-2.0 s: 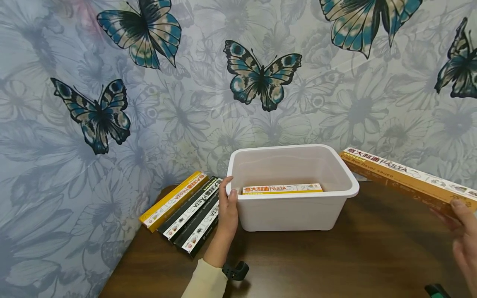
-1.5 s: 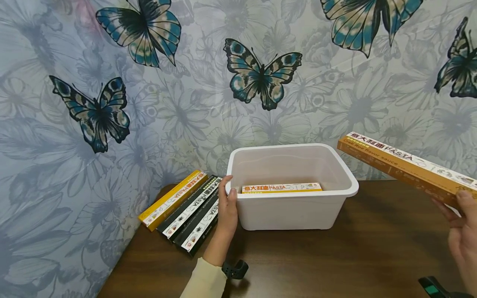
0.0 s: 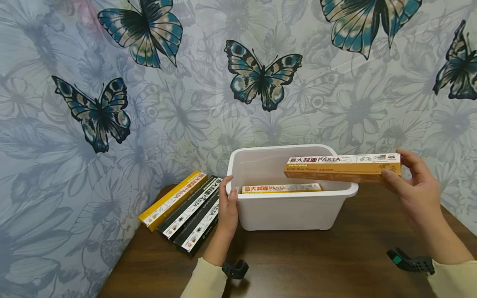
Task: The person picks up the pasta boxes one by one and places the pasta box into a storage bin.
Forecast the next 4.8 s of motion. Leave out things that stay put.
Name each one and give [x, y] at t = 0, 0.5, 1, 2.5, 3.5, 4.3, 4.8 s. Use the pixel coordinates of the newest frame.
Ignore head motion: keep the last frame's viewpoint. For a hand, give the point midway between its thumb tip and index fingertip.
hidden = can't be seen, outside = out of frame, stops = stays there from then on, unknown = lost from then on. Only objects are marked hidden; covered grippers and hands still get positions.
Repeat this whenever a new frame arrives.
orange-brown pasta box: [341, 167] [324, 169] [312, 171] [284, 185] stops
right hand: [392, 162] [362, 158] [347, 155] [323, 156] [338, 158] [346, 173] [347, 176]

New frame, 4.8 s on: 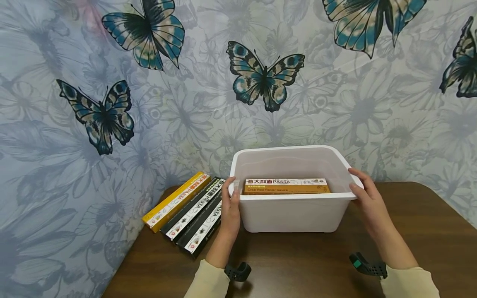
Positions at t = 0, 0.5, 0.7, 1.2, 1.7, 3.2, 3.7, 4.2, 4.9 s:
black pasta box: [203, 227] [203, 227] [203, 227] [203, 227] [203, 227] [203, 227] [212, 224] [213, 220] [209, 218]
left hand: [236, 185] [236, 185] [235, 185] [221, 200] [200, 214] [192, 241] [191, 237] [184, 231] [179, 231]

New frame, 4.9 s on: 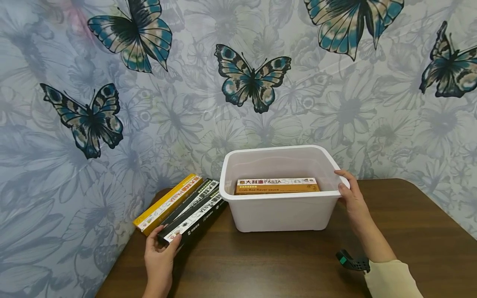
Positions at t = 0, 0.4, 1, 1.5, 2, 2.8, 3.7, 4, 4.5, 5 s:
black pasta box: [192, 218] [193, 211] [190, 185] [211, 167] [242, 178] [250, 182] [262, 187] [268, 189] hidden hidden
left hand: [170, 233] [169, 228] [158, 208] [167, 192] [187, 186] [204, 174] [231, 175] [238, 178] [237, 178] [233, 181]

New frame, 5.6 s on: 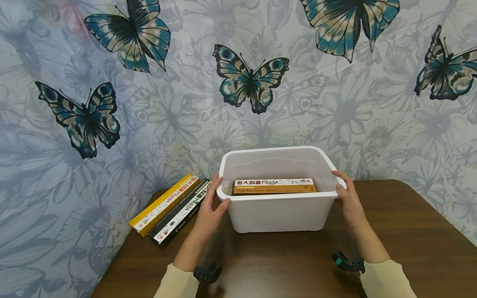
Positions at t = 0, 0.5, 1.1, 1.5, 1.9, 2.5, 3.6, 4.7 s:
left hand: [225, 188] [217, 198] [192, 208] [177, 215] [162, 220] [157, 227] [159, 228] [150, 225]

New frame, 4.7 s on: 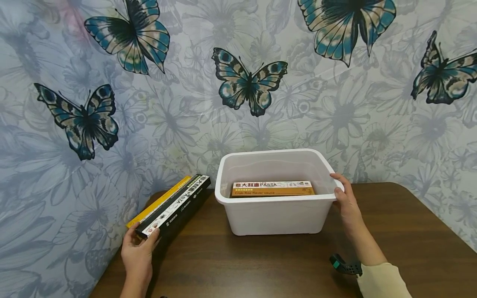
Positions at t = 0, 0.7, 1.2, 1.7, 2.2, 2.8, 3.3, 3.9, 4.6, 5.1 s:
black pasta box: [175, 206] [183, 181] [206, 176] [223, 180] [236, 185] [246, 186] [259, 188] [273, 192] stops
left hand: [148, 227] [152, 204] [165, 195] [177, 189] [188, 181] [204, 175] [222, 179] [236, 185] [231, 184] [225, 188]

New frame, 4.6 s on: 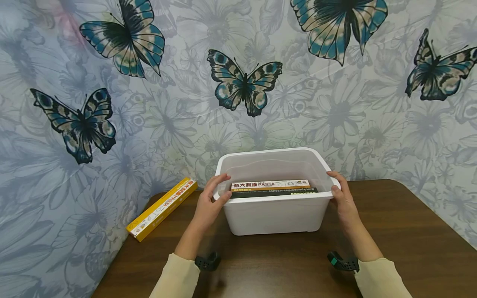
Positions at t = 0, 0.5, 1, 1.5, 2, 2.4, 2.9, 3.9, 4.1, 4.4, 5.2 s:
left hand: [228, 184] [222, 189] [204, 196] [184, 202] [164, 207] [148, 210] [141, 213] [136, 225] [138, 228] [143, 232] [142, 230]

